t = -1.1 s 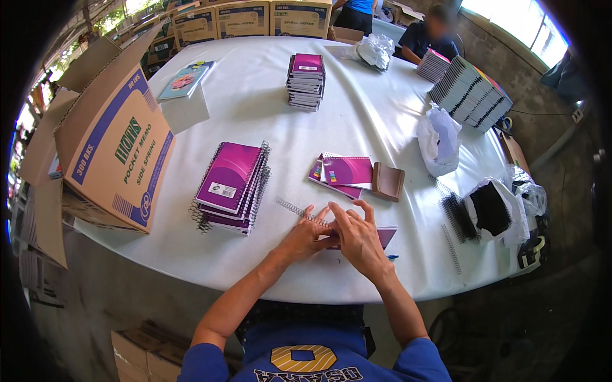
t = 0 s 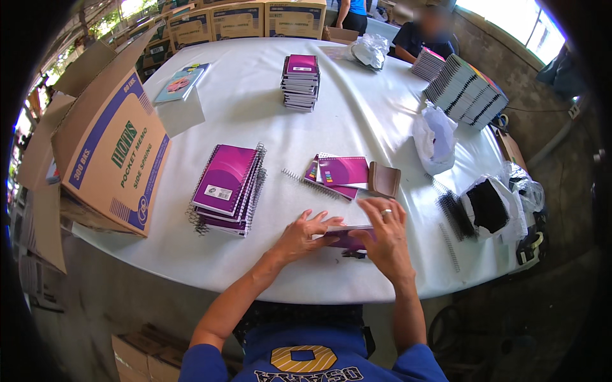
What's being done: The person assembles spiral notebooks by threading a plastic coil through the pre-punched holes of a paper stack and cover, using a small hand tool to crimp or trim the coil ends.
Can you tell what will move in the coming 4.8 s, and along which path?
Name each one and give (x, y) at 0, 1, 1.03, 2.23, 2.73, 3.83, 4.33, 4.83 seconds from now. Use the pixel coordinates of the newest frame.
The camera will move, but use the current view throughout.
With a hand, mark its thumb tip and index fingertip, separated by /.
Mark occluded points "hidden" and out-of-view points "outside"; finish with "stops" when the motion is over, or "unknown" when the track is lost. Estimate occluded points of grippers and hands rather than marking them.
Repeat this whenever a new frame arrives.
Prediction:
paper stack with purple cover: (348, 237) (297, 228) (298, 227) (303, 231) (303, 232) (304, 228) (309, 242) (303, 244)
purple covers with loose sheets: (343, 171) (352, 173) (354, 174) (350, 140) stops
single purple cover with white back: (330, 185) (330, 185) (330, 185) (330, 185) (330, 185) (343, 177) (382, 153) (371, 217)
curved brown holder: (383, 179) (383, 179) (405, 171) (405, 178) stops
left hand: (334, 242)/(342, 227) (287, 249)/(287, 236) (287, 249)/(287, 235) (291, 251)/(290, 236) (291, 252)/(290, 237) (292, 250)/(291, 235) (295, 257)/(297, 239) (284, 259)/(288, 237)
right hand: (356, 228)/(365, 199) (373, 200)/(368, 173) (371, 198)/(363, 171) (374, 143)/(365, 131) (353, 163)/(350, 151) (366, 164)/(364, 154) (369, 168)/(370, 158) (356, 263)/(348, 233)

